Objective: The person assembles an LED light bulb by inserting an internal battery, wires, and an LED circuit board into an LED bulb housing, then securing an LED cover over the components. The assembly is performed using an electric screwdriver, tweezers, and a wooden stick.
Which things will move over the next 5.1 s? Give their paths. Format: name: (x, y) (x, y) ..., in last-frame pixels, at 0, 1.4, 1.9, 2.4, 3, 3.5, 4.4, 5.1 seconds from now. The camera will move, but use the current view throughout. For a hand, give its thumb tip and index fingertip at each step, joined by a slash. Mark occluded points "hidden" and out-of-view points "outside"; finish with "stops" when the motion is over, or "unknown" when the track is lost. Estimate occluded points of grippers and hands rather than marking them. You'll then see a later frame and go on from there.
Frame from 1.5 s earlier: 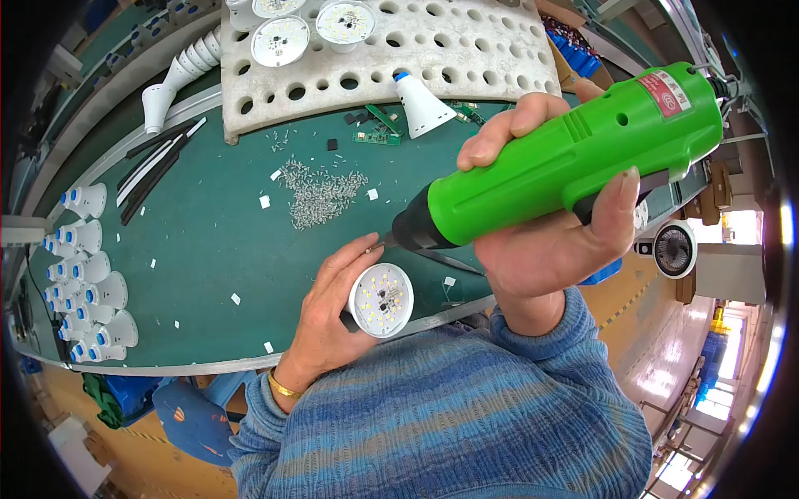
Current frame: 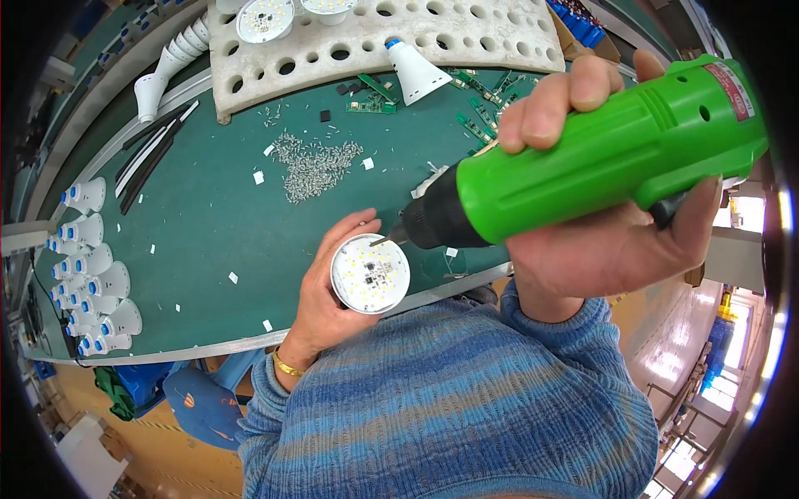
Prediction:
white LED bulb housing with LED board: (370, 274) (376, 290) (374, 291) (376, 291) (372, 293) (383, 290) (396, 302) (401, 306)
green electric screwdriver: (593, 156) (562, 130) (553, 122) (557, 123) (561, 126) (554, 137) (538, 152) (574, 188)
left hand: (387, 306)/(376, 228) (400, 314)/(383, 235) (396, 323)/(380, 239) (397, 320)/(381, 236) (397, 316)/(376, 235) (399, 327)/(395, 248) (400, 349)/(410, 266) (400, 349)/(417, 271)
right hand: (718, 201)/(649, 38) (675, 128)/(599, 35) (665, 117)/(583, 26) (662, 128)/(591, 26) (663, 134)/(596, 30) (696, 146)/outside (656, 167)/(516, 20) (719, 282)/outside

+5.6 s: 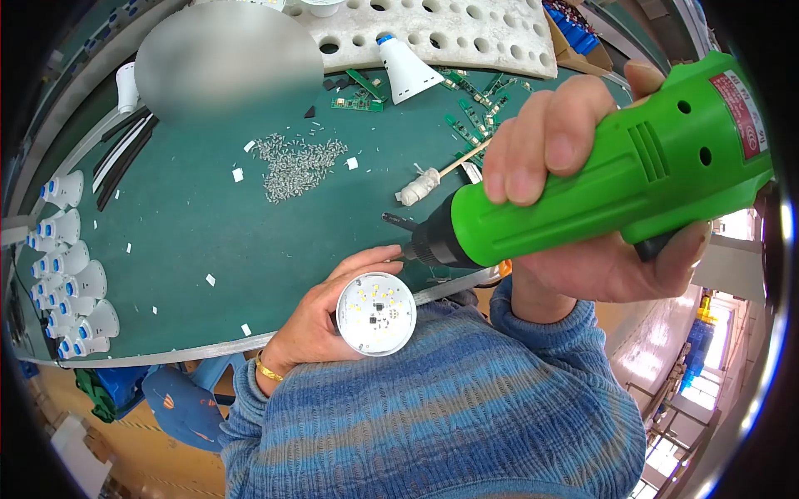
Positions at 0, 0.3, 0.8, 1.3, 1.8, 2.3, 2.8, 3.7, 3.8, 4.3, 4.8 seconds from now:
white LED bulb housing with LED board: (376, 314) (374, 315) (370, 310) (358, 276) (357, 276) (358, 276) (366, 277) (331, 289) (330, 289) (326, 289) (346, 281)
green electric screwdriver: (599, 178) (597, 178) (597, 180) (569, 274) (551, 269) (543, 271) (538, 309) (487, 55) (474, 50) (477, 46) (545, 117)
left hand: (386, 359)/(398, 272) (385, 361)/(397, 273) (382, 351)/(391, 265) (375, 314)/(363, 228) (371, 314)/(362, 229) (374, 311)/(364, 228) (382, 313)/(373, 234) (358, 323)/(338, 241) (359, 326)/(337, 243) (362, 325)/(337, 249) (375, 301)/(350, 224)
right hand: (709, 248)/(636, 42) (711, 234)/(625, 33) (711, 242)/(650, 46) (684, 371)/(681, 91) (682, 368)/(650, 55) (670, 386)/(640, 45) (629, 436)/(665, 103) (490, 52)/(492, 4) (471, 44)/outside (487, 31)/outside (677, 137)/(595, 2)

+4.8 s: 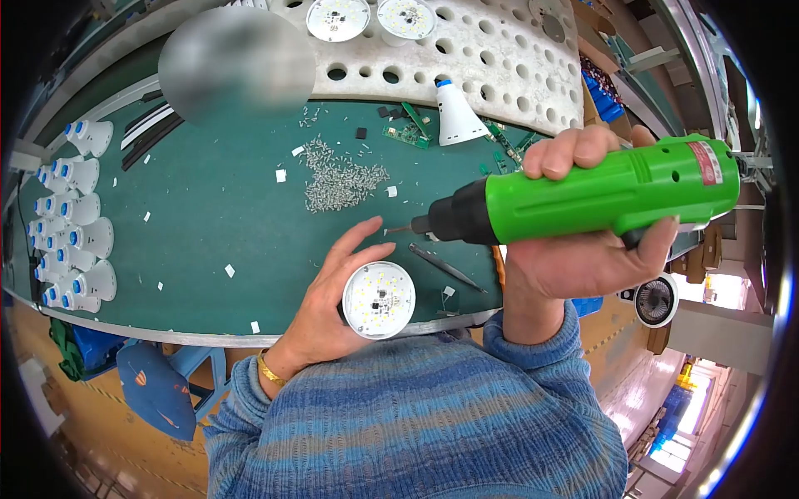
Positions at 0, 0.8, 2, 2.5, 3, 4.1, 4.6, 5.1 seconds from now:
white LED bulb housing with LED board: (378, 299) (388, 308) (365, 289) (368, 290) (372, 291) (376, 294) (379, 298) (372, 295)
green electric screwdriver: (587, 195) (600, 205) (602, 245) (596, 243) (587, 265) (573, 280) (571, 285) (591, 290)
left hand: (398, 322)/(395, 249) (398, 318)/(404, 258) (385, 318)/(377, 253) (384, 319)/(376, 249) (383, 317)/(380, 252) (388, 325)/(386, 261) stops
right hand: (677, 221)/(644, 117) (674, 237)/(648, 130) (692, 278)/(668, 158) (680, 276)/(648, 151) (659, 328)/(648, 158) (656, 367)/(643, 176) (647, 365)/(642, 183) (672, 366)/(680, 199)

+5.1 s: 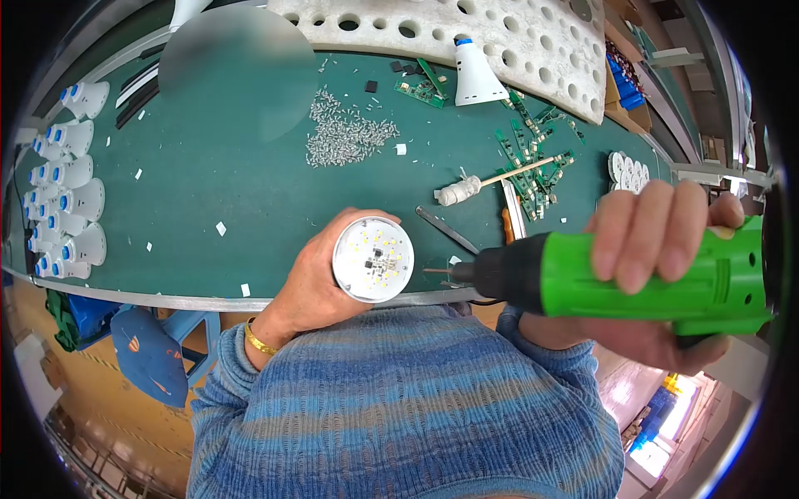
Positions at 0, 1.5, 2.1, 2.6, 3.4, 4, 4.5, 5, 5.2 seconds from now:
white LED bulb housing with LED board: (373, 259) (371, 232) (368, 229) (381, 221) (411, 226) (422, 223) (417, 207) (427, 217) (425, 220)
green electric screwdriver: (630, 274) (576, 247) (573, 245) (573, 245) (569, 241) (580, 240) stops
left hand: (391, 294)/(393, 223) (393, 284)/(372, 191) (385, 278)/(370, 192) (393, 273)/(387, 177) (429, 279)/(404, 181) (424, 256)/(421, 177) (396, 219)/(414, 164) (414, 240)/(413, 169) (409, 243)/(412, 175)
right hand: (700, 372)/(733, 187) (586, 220)/(580, 223) (581, 221)/(578, 223) (569, 230)/(592, 223) (573, 236)/(599, 226) (529, 250)/(532, 221) (417, 266)/(426, 201) (423, 289)/(428, 214) (424, 287)/(426, 212)

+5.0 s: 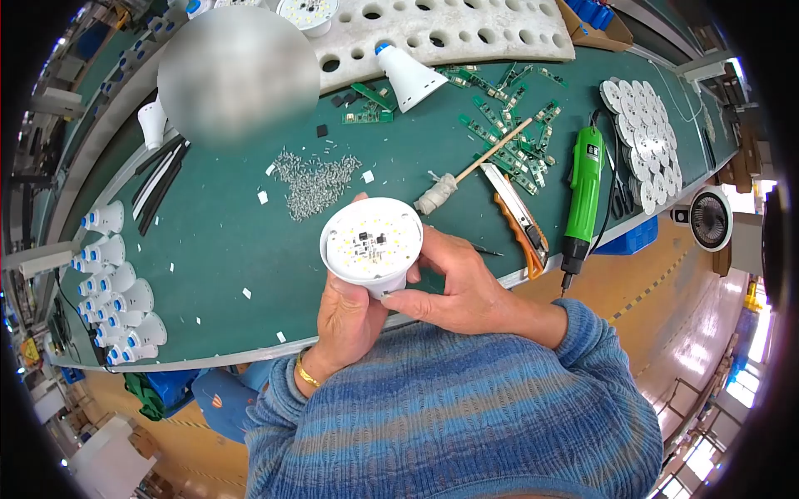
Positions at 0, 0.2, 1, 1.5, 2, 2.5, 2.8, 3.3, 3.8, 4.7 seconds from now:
white LED bulb housing with LED board: (372, 246) (374, 248) (371, 248) (372, 248) (369, 252) (374, 245) (382, 253) (390, 267) (389, 262) (383, 246)
left hand: (336, 281)/(359, 202) (339, 283)/(362, 207) (330, 277)/(374, 223) (326, 279)/(375, 226) (344, 293)/(354, 218) (332, 278)/(377, 227) (359, 289)/(359, 213) (377, 300)/(375, 228) (390, 310)/(381, 262) (360, 281)/(368, 228)

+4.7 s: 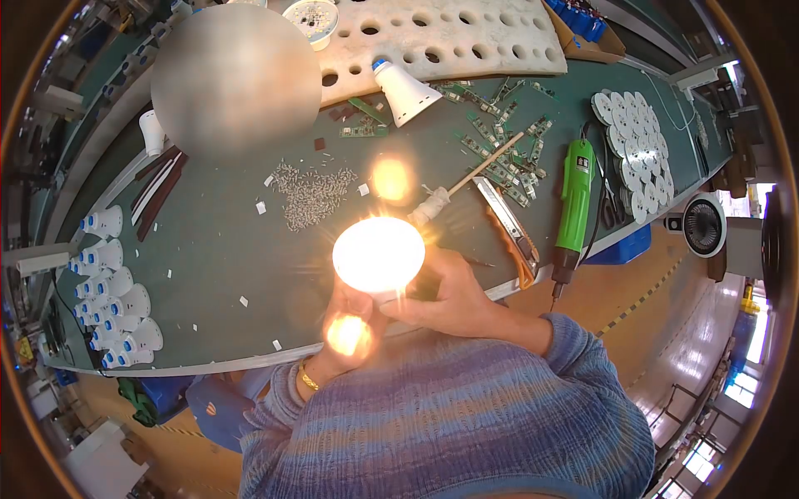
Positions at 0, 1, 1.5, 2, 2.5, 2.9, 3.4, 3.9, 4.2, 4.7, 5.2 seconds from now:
white LED bulb housing with LED board: (378, 257) (375, 250) (373, 244) (375, 241) (364, 247) (363, 244) (363, 243) (358, 251) (359, 257) (361, 267) (359, 268)
left hand: (356, 290)/(364, 239) (346, 273)/(378, 229) (346, 252)/(385, 226) (363, 258)/(350, 220) (340, 252)/(352, 219) (340, 248)/(357, 222) (343, 254)/(346, 219) (358, 278)/(309, 206) (364, 290)/(304, 213) (382, 313)/(309, 231) (382, 308)/(294, 229)
right hand: (387, 310)/(382, 258) (391, 297)/(380, 240) (385, 283)/(380, 236) (389, 275)/(383, 237) (378, 276)/(369, 250) (377, 277)/(369, 247) (379, 281)/(370, 248) (380, 289)/(366, 255) (383, 300)/(370, 253) (386, 311)/(371, 263) (388, 315)/(375, 265)

